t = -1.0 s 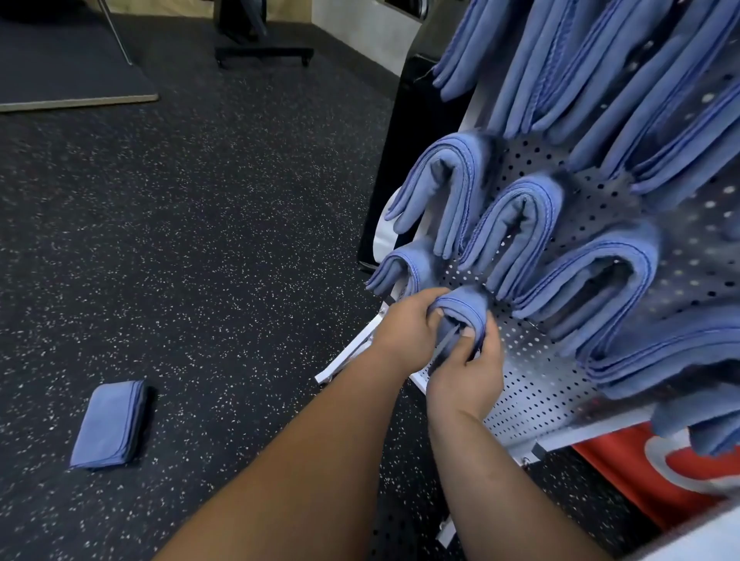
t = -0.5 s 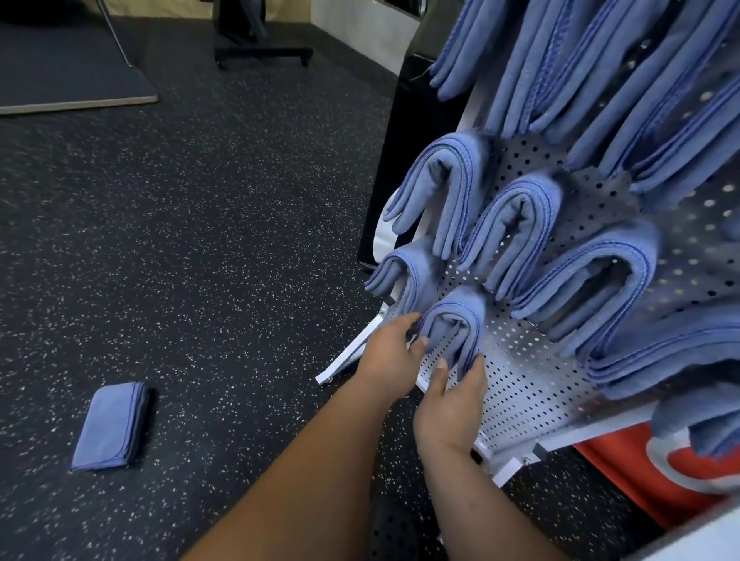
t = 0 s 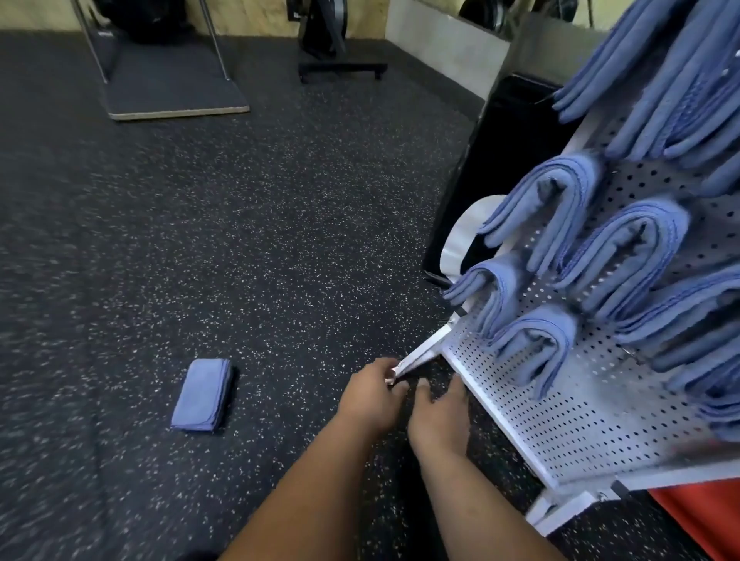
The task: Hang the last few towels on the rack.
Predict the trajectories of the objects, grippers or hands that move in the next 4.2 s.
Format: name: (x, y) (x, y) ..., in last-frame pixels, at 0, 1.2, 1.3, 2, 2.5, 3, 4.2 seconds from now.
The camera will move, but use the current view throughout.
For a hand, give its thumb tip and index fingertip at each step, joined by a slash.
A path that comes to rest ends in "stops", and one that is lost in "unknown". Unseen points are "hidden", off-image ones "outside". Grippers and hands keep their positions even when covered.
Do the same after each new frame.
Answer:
folded blue towel: (202, 394) (202, 394) (205, 383) (240, 380) (328, 369) (448, 397) (600, 375)
left hand: (404, 381)/(396, 359) (191, 406)/(179, 386) (192, 405)/(181, 384) (238, 402)/(225, 382) (324, 366)/(319, 353) (442, 387)/(436, 392) (577, 359)/(578, 349)
right hand: (428, 377)/(462, 370) (210, 385)/(223, 352) (206, 381)/(220, 349) (234, 385)/(249, 370) (339, 337)/(332, 339) (455, 399)/(459, 376) (630, 398)/(642, 381)

